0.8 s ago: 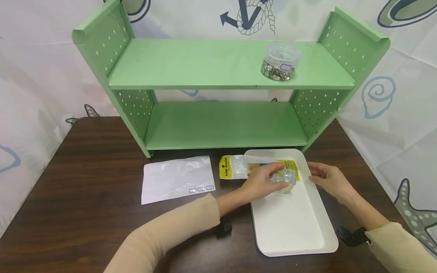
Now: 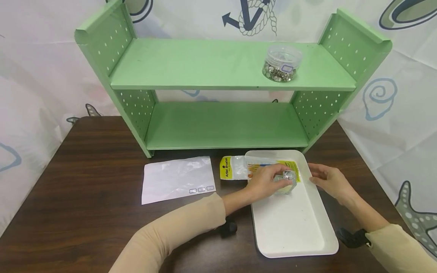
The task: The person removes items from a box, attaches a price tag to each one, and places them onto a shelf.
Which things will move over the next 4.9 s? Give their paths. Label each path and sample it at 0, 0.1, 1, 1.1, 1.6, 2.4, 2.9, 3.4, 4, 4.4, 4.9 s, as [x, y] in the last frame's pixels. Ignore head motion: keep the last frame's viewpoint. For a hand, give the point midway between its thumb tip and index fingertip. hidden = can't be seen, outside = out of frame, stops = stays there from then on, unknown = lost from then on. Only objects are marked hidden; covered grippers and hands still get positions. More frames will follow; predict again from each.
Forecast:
glass perfume bottle: [285, 181] [285, 181] [240, 183] [231, 187] [204, 205] [199, 210] stops
left hand: [285, 176] [285, 176] [240, 179] [229, 183] [202, 201] [195, 208] [195, 207] [172, 179] [145, 166] stops

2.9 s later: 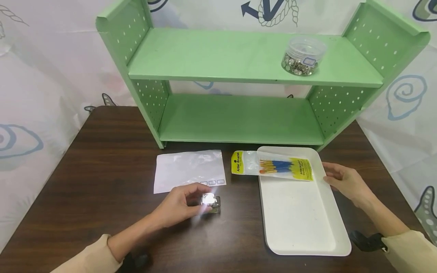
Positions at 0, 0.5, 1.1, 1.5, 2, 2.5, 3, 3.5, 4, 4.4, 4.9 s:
left hand: [206, 200] [184, 171] [157, 157] [155, 156] [155, 156] [156, 159] stops
right hand: [316, 172] [316, 172] [316, 172] [316, 172] [316, 171] [317, 172] [316, 172] [321, 158] [252, 147] [221, 151] [217, 155]

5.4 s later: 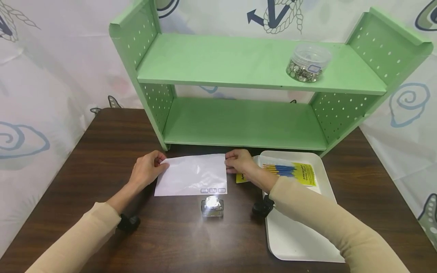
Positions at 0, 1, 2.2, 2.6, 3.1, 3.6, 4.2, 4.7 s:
white sticker backing sheet: [192, 175] [196, 170] [197, 156] [203, 157] [205, 159] stops
small blue-bordered price tag: [221, 190] [221, 190] [221, 190] [231, 165] [231, 167] [232, 168] stops
left hand: [160, 163] [162, 158] [162, 152] [167, 152] [169, 154] stops
right hand: [219, 160] [224, 154] [217, 169] [215, 167] [216, 169] [218, 170] [215, 170] [216, 173]

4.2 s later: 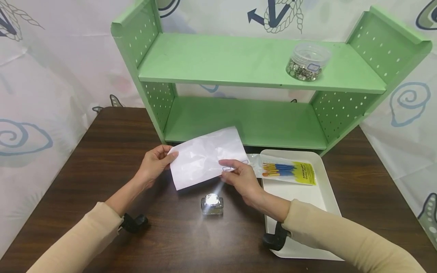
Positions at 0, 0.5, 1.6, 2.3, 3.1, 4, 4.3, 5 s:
white sticker backing sheet: [208, 158] [207, 158] [208, 161] [206, 161] [203, 163] [192, 173] [192, 170] [192, 169]
small blue-bordered price tag: [231, 168] [231, 169] [231, 168] [232, 170] [224, 174] [228, 170] stops
left hand: [172, 153] [172, 154] [173, 156] [172, 156] [168, 158] [161, 162] [162, 154] [181, 158]
right hand: [215, 169] [216, 171] [216, 171] [219, 171] [220, 174] [226, 170] stops

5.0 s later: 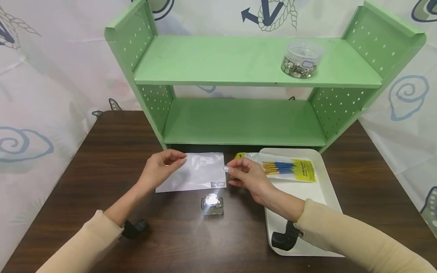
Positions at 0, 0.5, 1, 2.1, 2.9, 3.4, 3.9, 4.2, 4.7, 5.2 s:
small blue-bordered price tag: [227, 168] [226, 172] [224, 183] [215, 212] [214, 209] stops
left hand: [180, 159] [217, 173] [216, 183] [204, 216] [201, 211] stops
right hand: [223, 168] [225, 171] [222, 183] [215, 214] [213, 210] [214, 209] [213, 205] [213, 202] stops

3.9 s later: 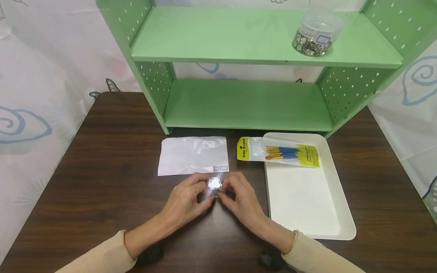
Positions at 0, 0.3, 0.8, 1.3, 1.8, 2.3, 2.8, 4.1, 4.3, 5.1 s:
left hand: [204, 196] [204, 196] [204, 196] [204, 194] [204, 193] [204, 191] [205, 189] [207, 186] stops
right hand: [216, 191] [216, 189] [216, 188] [214, 187] [214, 187] [214, 186] [217, 184] [378, 85] [369, 87] [366, 90]

